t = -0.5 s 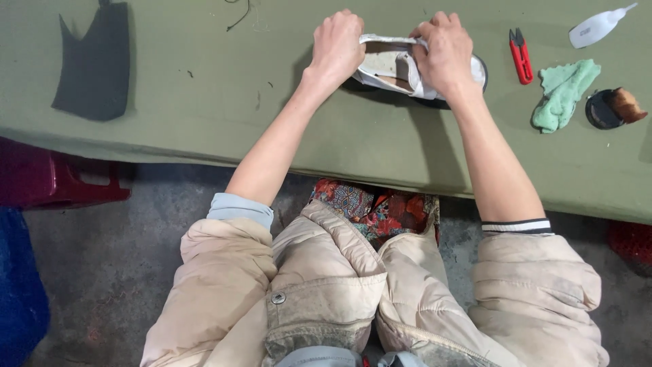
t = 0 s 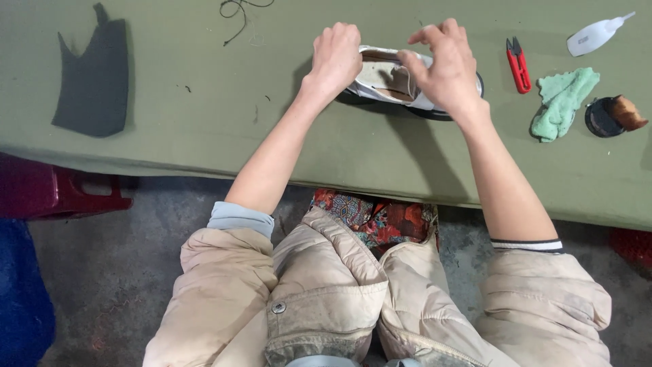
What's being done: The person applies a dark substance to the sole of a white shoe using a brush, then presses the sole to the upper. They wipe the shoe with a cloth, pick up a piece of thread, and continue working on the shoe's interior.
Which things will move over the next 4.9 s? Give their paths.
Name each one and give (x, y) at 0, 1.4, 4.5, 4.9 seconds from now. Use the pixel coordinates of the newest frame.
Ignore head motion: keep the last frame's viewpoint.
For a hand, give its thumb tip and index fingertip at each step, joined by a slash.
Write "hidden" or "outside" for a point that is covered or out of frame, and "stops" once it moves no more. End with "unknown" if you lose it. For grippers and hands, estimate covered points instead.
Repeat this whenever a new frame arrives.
black thread: (238, 14) (238, 14) (345, 47) (348, 57)
left hand: (335, 55)/(344, 56) (346, 50)/(350, 48) (373, 19)/(372, 40) (377, 17)/(386, 38)
right hand: (400, 59)/(412, 45) (418, 66)/(414, 53) (372, 33)/(372, 32) (376, 33)/(373, 27)

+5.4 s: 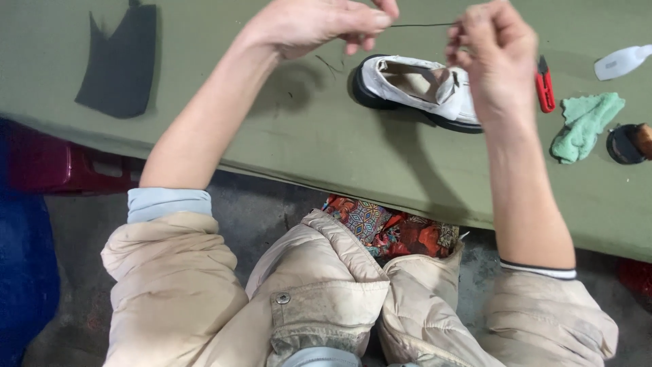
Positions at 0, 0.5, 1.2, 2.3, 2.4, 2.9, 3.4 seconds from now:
black thread: (413, 25) (341, 135) (345, 137) (353, 135) (355, 135) (352, 133) (346, 135)
left hand: (386, 25)/(390, 26) (281, 50)/(278, 24) unknown
right hand: (467, 12)/(469, 29) (417, 97)/(420, 108) (423, 92)/(425, 102) (436, 93)/(439, 104) (435, 95)/(435, 106) (417, 92)/(422, 103) (422, 67)/(430, 83)

